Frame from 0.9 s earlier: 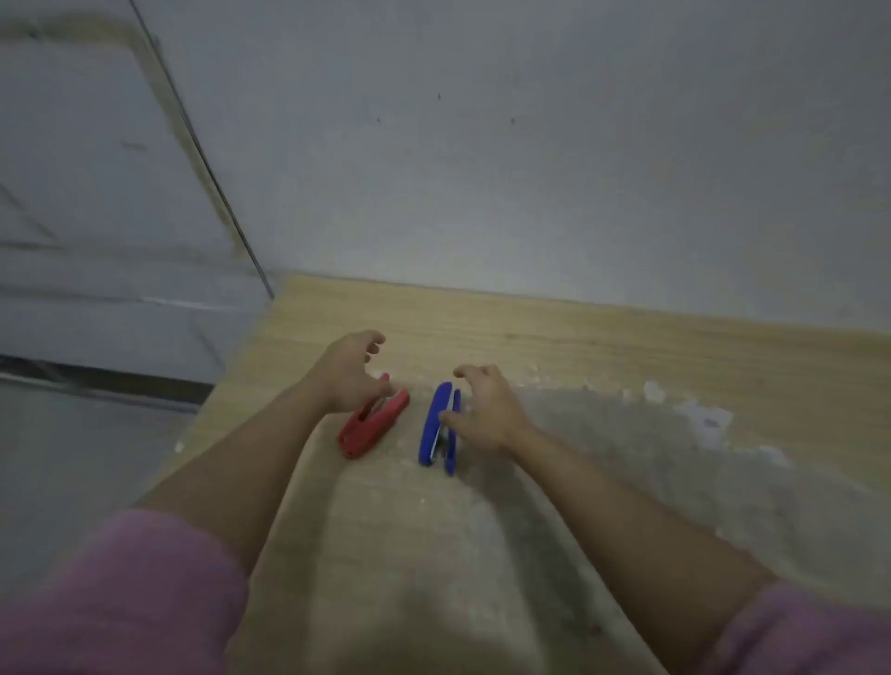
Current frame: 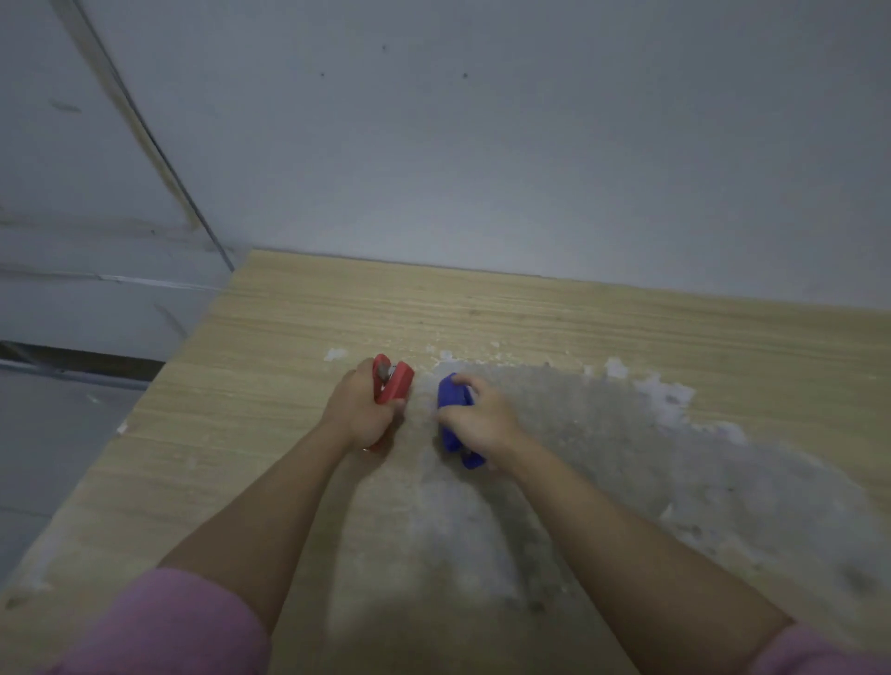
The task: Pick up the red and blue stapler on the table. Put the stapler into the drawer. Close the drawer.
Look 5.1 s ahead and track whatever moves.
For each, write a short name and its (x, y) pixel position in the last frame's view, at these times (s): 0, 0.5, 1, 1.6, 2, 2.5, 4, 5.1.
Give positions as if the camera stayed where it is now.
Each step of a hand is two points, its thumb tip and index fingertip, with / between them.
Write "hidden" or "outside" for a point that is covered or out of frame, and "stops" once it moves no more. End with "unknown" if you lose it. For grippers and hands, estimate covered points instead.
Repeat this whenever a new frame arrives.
red stapler: (388, 397) (673, 502) outside outside outside outside outside hidden
blue stapler: (457, 419) (758, 532) outside outside outside outside outside hidden
left hand: (403, 399)/(385, 370) (696, 493)/(647, 428) outside outside outside outside outside outside
right hand: (445, 419)/(447, 380) (758, 550)/(735, 454) outside outside outside outside outside outside

